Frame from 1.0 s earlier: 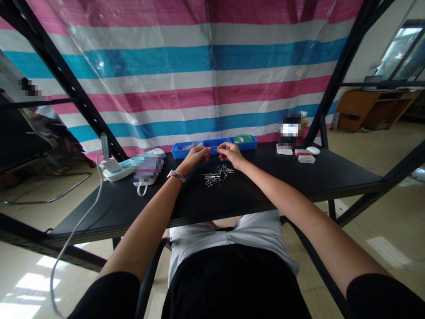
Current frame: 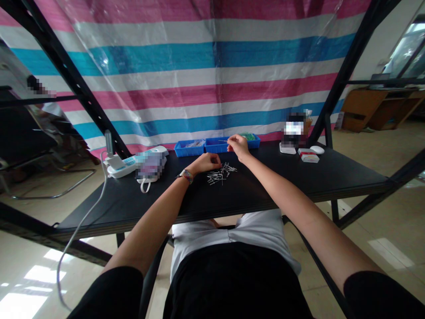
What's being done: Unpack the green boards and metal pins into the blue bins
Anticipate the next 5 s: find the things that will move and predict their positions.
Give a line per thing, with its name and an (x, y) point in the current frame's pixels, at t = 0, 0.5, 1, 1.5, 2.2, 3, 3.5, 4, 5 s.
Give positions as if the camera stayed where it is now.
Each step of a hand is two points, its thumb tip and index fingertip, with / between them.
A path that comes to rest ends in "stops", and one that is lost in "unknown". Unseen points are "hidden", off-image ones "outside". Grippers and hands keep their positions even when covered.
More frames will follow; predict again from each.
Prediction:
thin metal pin: hidden hidden (218, 160) (217, 148) (218, 148) (217, 148) (217, 148) (219, 141) hidden
left hand: (221, 168)/(219, 167) (217, 166)/(218, 165) (215, 162)/(216, 162) (217, 146)/(212, 153) (219, 148)/(213, 152) (214, 147)/(210, 154) (214, 150)/(211, 152) (218, 159)/(218, 159) (218, 161)/(217, 162)
right hand: (225, 141)/(229, 141) (228, 146)/(226, 148) (221, 158)/(220, 161) (220, 149)/(221, 148) (220, 147)/(222, 148) (222, 147)/(223, 147) (220, 148)/(223, 147) (223, 144)/(225, 142) (223, 146)/(222, 148)

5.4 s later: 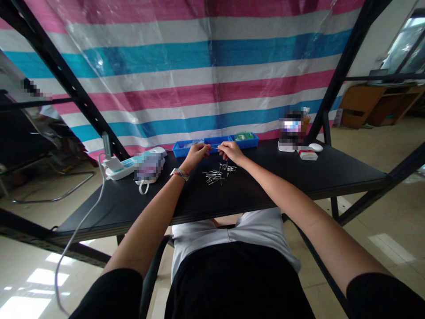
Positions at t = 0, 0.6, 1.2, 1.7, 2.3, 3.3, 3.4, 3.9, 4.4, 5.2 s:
thin metal pin: hidden hidden hidden hidden hidden (221, 165) (220, 164) (215, 150) (216, 147) (216, 147)
left hand: (213, 145)/(210, 151) (212, 143)/(208, 152) (215, 147)/(210, 149) (212, 149)/(210, 152) (211, 149)/(209, 150) (220, 166)/(220, 166) (219, 166)/(218, 165) (216, 152)/(212, 151) (217, 148)/(214, 150) (212, 147)/(210, 149)

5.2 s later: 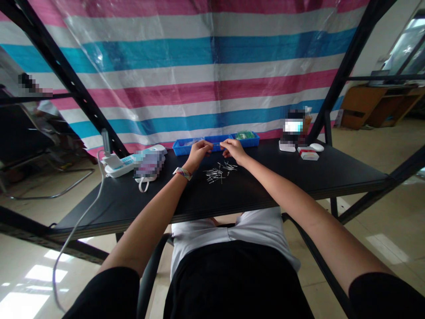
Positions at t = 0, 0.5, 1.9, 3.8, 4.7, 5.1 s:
left hand: (213, 146)/(211, 147) (212, 142)/(209, 150) (216, 156)/(216, 154) (213, 150)/(218, 144) (213, 144)/(211, 152) (214, 146)/(211, 149)

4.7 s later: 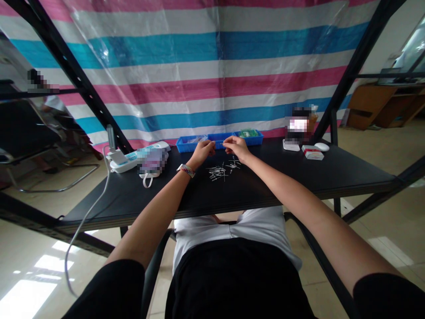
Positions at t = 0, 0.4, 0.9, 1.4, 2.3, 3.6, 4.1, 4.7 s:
right hand: (221, 144)/(225, 143) (225, 142)/(227, 144) (224, 140)/(227, 145) (223, 143)/(227, 145) (223, 144)/(226, 143) (227, 154)/(230, 154) (215, 150)/(221, 148) (219, 146)/(224, 149)

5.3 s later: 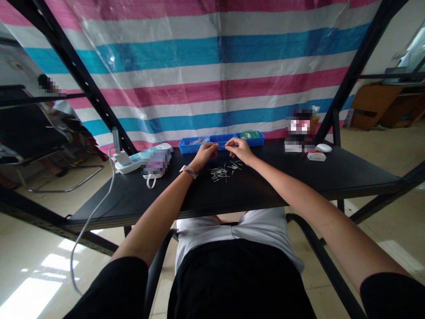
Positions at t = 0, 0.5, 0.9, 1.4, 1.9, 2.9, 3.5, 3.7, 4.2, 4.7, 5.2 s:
thin metal pin: hidden hidden hidden hidden hidden hidden (224, 155) (224, 151) (222, 142) stops
left hand: (220, 145)/(217, 151) (221, 146)/(218, 150) (220, 146)/(217, 151) (220, 148)/(218, 151) (219, 147)/(218, 149) (228, 163)/(220, 165) (223, 159)/(221, 160) (223, 153)/(221, 154) (221, 140)/(217, 149) (221, 141)/(216, 149) (222, 146)/(218, 148)

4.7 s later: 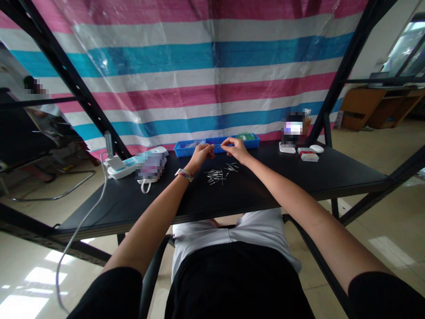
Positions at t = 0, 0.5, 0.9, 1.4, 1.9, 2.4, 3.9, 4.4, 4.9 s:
thin metal pin: (217, 145) (220, 148) (218, 147) (218, 147) (219, 148) (223, 138) hidden hidden hidden
right hand: (221, 147)/(222, 147) (222, 145)/(226, 145) (220, 148)/(223, 147) (219, 149)/(223, 147) (221, 148)/(224, 147) (227, 140)/(225, 140) (217, 158)/(218, 158) (217, 155)/(219, 154) (216, 153)/(218, 154)

